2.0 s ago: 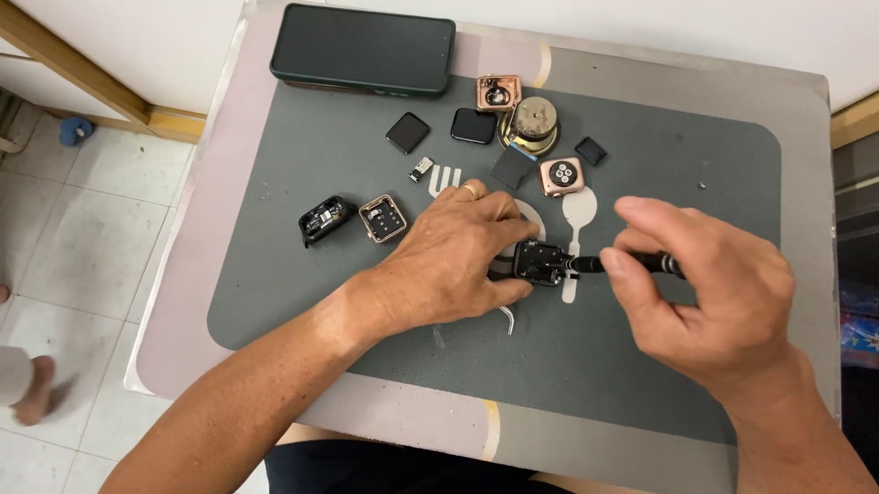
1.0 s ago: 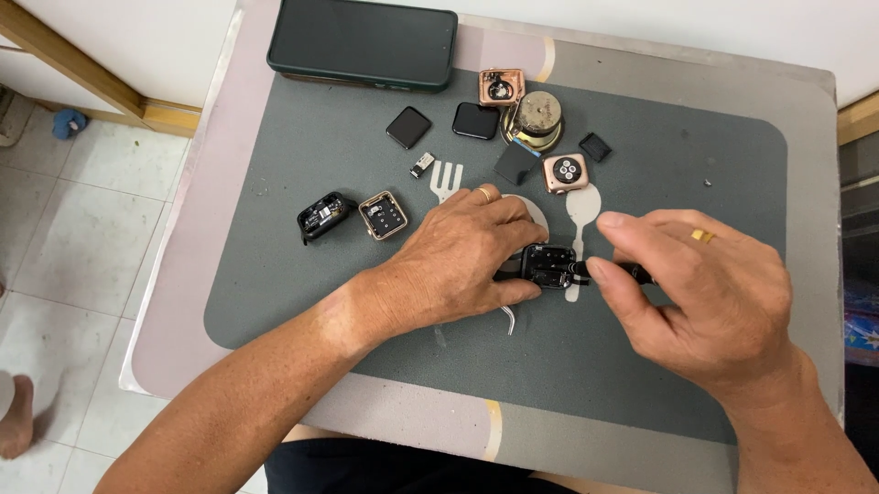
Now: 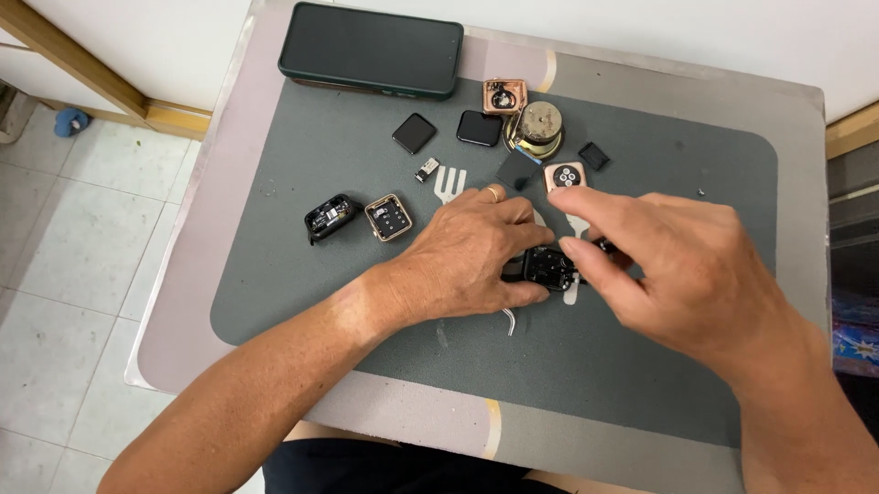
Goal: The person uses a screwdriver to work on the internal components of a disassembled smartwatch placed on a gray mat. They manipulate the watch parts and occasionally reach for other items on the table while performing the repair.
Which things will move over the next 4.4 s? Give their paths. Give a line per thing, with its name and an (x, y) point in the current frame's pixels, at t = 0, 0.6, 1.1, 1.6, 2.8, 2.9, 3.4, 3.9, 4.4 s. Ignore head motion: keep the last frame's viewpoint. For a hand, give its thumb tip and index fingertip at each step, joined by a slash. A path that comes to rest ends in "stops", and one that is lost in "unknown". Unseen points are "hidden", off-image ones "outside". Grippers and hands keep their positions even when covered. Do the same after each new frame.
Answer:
right hand: (578, 234)/(559, 204) (584, 239)/(571, 204) (590, 243)/(570, 210) (598, 251)/(569, 211) (589, 252)/(567, 220) (589, 243)/(573, 211) (585, 252)/(587, 186) (595, 245)/(595, 188) (588, 249)/(573, 209)

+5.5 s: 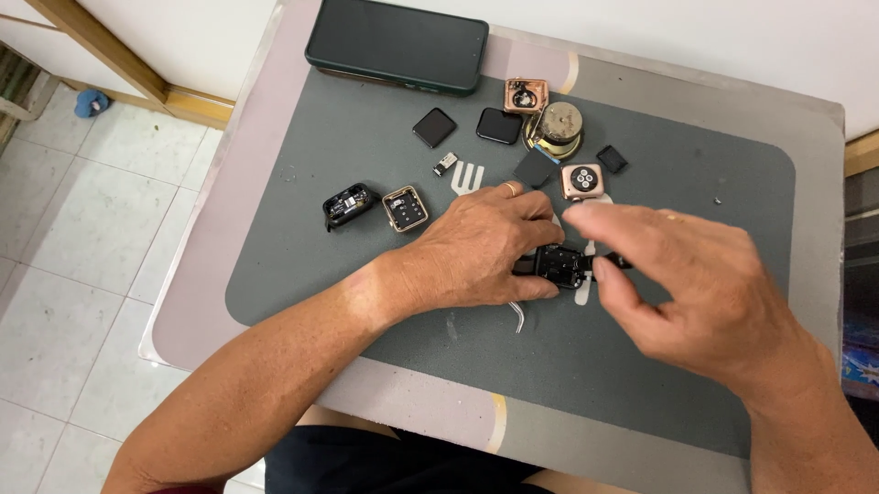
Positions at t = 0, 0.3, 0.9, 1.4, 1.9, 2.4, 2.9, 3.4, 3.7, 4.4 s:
left hand: (553, 291)/(558, 238) (552, 293)/(558, 240) (552, 296)/(563, 235) (552, 294)/(560, 242) (543, 296)/(552, 264) (552, 294)/(558, 272) (564, 295)/(592, 229) (499, 269)/(506, 246) (487, 262)/(488, 245) (573, 301)/(581, 257)
right hand: (604, 245)/(585, 215) (607, 245)/(588, 210) (616, 245)/(593, 200) (604, 233)/(593, 212) (604, 258)/(574, 231) (623, 242)/(594, 220) (654, 255)/(615, 215) (594, 249)/(584, 237) (578, 251)/(563, 234) (632, 250)/(607, 229)

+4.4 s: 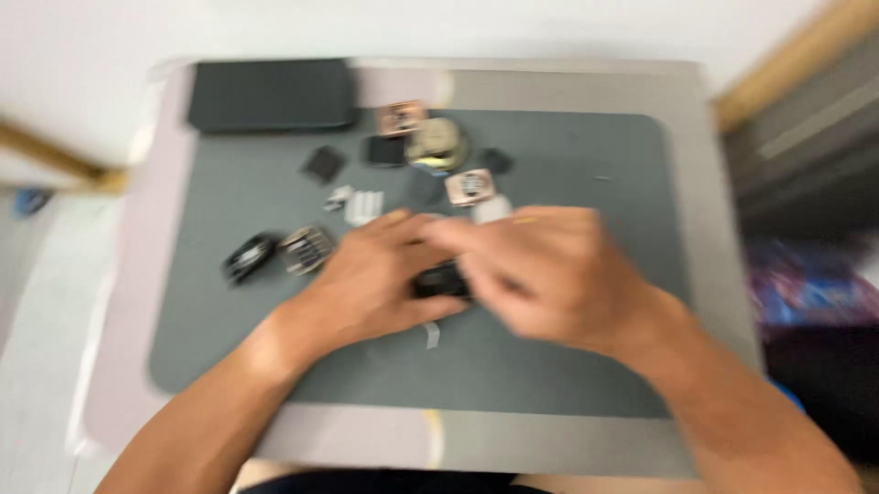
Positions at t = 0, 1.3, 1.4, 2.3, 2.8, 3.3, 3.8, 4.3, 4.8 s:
black precision screwdriver: hidden (482, 264) (477, 259) (481, 254) (474, 238) (513, 238) (467, 259) (487, 242) (469, 266)
left hand: (463, 303)/(464, 259) (456, 300)/(451, 251) (456, 300)/(452, 251) (461, 301)/(466, 226) (448, 300)/(441, 250) (458, 295)/(437, 260) (450, 304)/(436, 260) (451, 305)/(454, 254) (447, 302)/(442, 263)
right hand: (476, 249)/(437, 236) (475, 232)/(458, 220) (477, 238)/(451, 212) (484, 244)/(457, 204) (455, 245)/(442, 227) (509, 225)/(495, 209) (465, 256)/(428, 244) (462, 234)/(465, 236) (477, 266)/(445, 257)

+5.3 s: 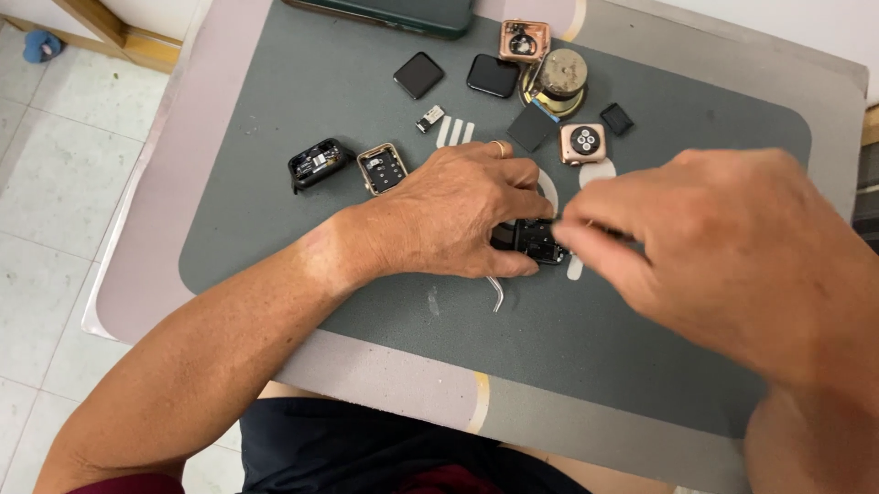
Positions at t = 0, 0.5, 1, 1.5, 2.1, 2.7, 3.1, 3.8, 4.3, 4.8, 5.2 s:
black precision screwdriver: (604, 233) (607, 215) (590, 233) (601, 217) (609, 219) (593, 225) (597, 212) (606, 218) (597, 227) (599, 211) (604, 212)
left hand: (535, 268)/(551, 222) (532, 271)/(544, 220) (528, 267)/(532, 225) (529, 269)/(534, 227) (525, 260)/(541, 213) (522, 262)/(534, 217) (524, 262)/(561, 184) (527, 259)/(557, 202) (528, 256)/(509, 218) (528, 257)/(555, 193) (541, 269)/(559, 213)
right hand: (580, 220)/(604, 245) (595, 211)/(571, 191) (582, 238)/(546, 210) (585, 223)/(550, 186) (570, 213)/(571, 204) (585, 235)/(538, 186) (592, 227)/(530, 156) (614, 226)/(535, 172) (607, 224)/(526, 182) (588, 200)/(567, 184) (571, 192)/(588, 199)

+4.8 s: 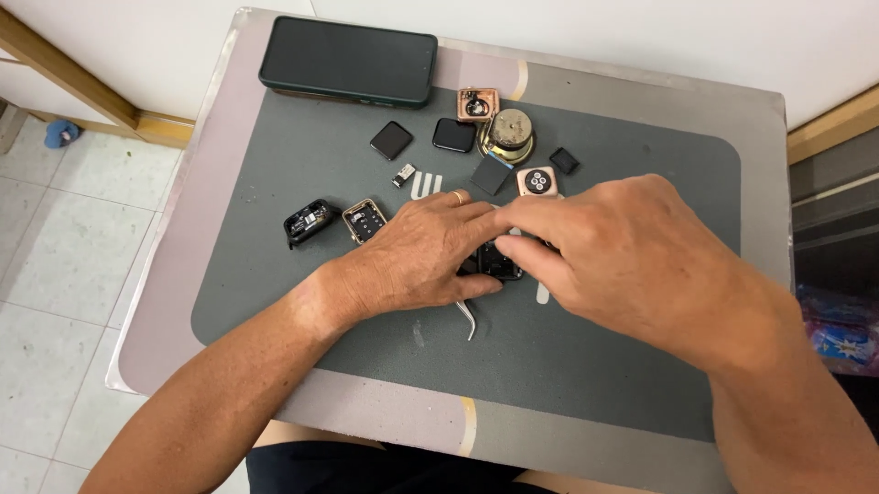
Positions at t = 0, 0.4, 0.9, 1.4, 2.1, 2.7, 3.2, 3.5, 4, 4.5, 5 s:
black precision screwdriver: (536, 242) (539, 242) (551, 256) (567, 257) (568, 257) (563, 259) stops
opened black smartwatch with strap: (497, 261) (508, 269) (516, 274) stops
left hand: (494, 286)/(509, 228) (506, 295)/(515, 244) (510, 301)/(541, 230) (519, 304)/(546, 227) (517, 302)/(545, 225) (511, 295)/(544, 218) (516, 298)/(554, 210) (518, 296)/(549, 208) (514, 299)/(544, 223) (514, 301)/(542, 228) (515, 298)/(541, 235)
right hand: (524, 233)/(507, 221) (511, 228)/(524, 232) (543, 251)/(541, 210) (544, 233)/(560, 197) (557, 229)/(563, 208) (552, 240)/(555, 213) (553, 240)/(552, 209) (567, 238)/(557, 205) (551, 243)/(558, 220) stops

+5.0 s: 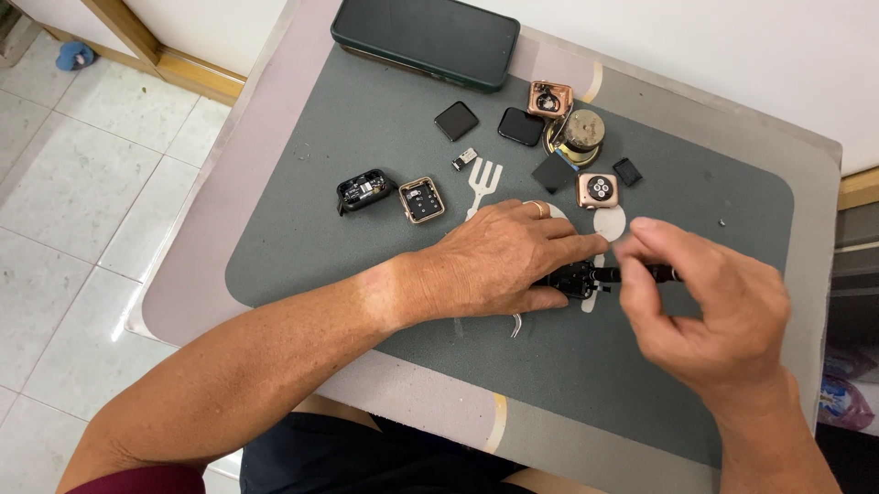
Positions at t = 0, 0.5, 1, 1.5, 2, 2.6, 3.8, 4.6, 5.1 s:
left hand: (561, 302)/(602, 243) (562, 302)/(604, 248) (564, 295)/(592, 254) (565, 303)/(605, 246) (560, 304)/(617, 233) (560, 305)/(619, 236) (560, 303)/(615, 233) stops
right hand: (631, 256)/(640, 231) (618, 263)/(615, 250) (646, 263)/(641, 222) (622, 261)/(637, 231) (638, 255)/(647, 213) (634, 262)/(635, 220) (640, 261)/(653, 205) (643, 255)/(645, 216) (632, 257)/(630, 221)

